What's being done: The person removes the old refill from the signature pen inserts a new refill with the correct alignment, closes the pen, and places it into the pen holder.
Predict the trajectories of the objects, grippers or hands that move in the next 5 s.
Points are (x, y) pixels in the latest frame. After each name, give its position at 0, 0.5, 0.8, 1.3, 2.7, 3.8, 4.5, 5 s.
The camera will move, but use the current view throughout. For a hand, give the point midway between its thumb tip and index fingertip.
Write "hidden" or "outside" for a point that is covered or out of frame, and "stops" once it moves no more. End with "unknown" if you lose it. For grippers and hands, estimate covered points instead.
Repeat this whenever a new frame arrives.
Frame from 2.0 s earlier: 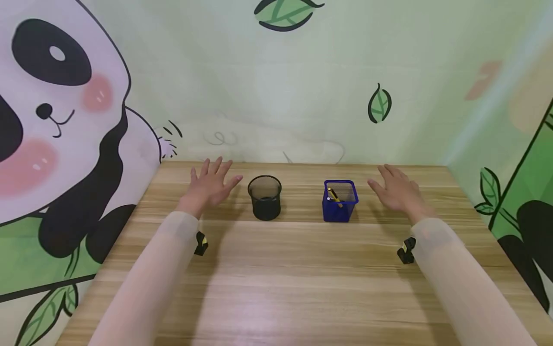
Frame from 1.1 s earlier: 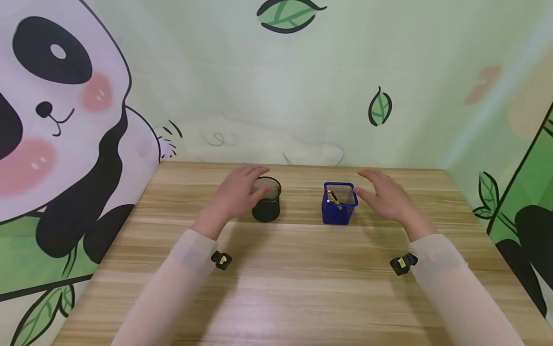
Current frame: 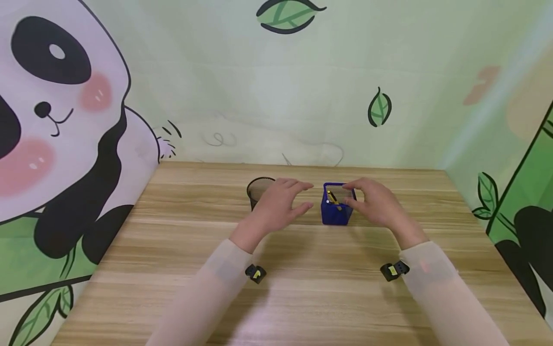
left hand: (307, 193) (314, 194) (317, 195) (321, 195) (325, 191) (326, 188) (324, 184) (324, 180)
right hand: (336, 192) (333, 194) (331, 193) (327, 194) stops

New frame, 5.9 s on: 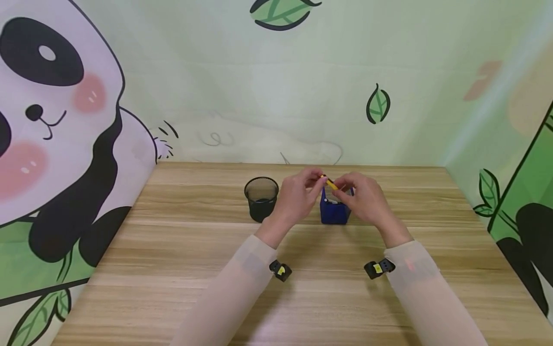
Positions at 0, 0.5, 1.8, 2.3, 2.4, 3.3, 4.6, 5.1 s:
yellow and black pen: (335, 188) (331, 188) (318, 196) (315, 197) (314, 197) (310, 197) stops
left hand: (319, 178) (307, 181) (285, 195) stops
right hand: (326, 188) (325, 188) (319, 197) (315, 198) stops

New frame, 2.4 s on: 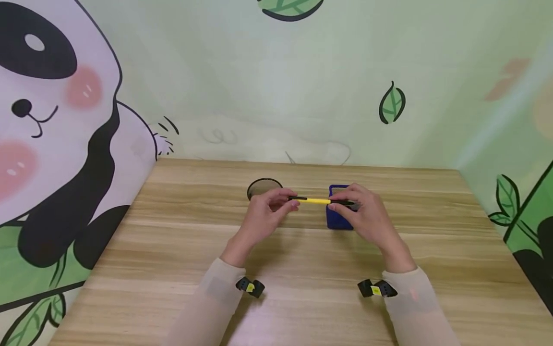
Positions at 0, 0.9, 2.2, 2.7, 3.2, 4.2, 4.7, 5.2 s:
right hand: (323, 203) (323, 202) (323, 203) (323, 205) (324, 205) (336, 205) stops

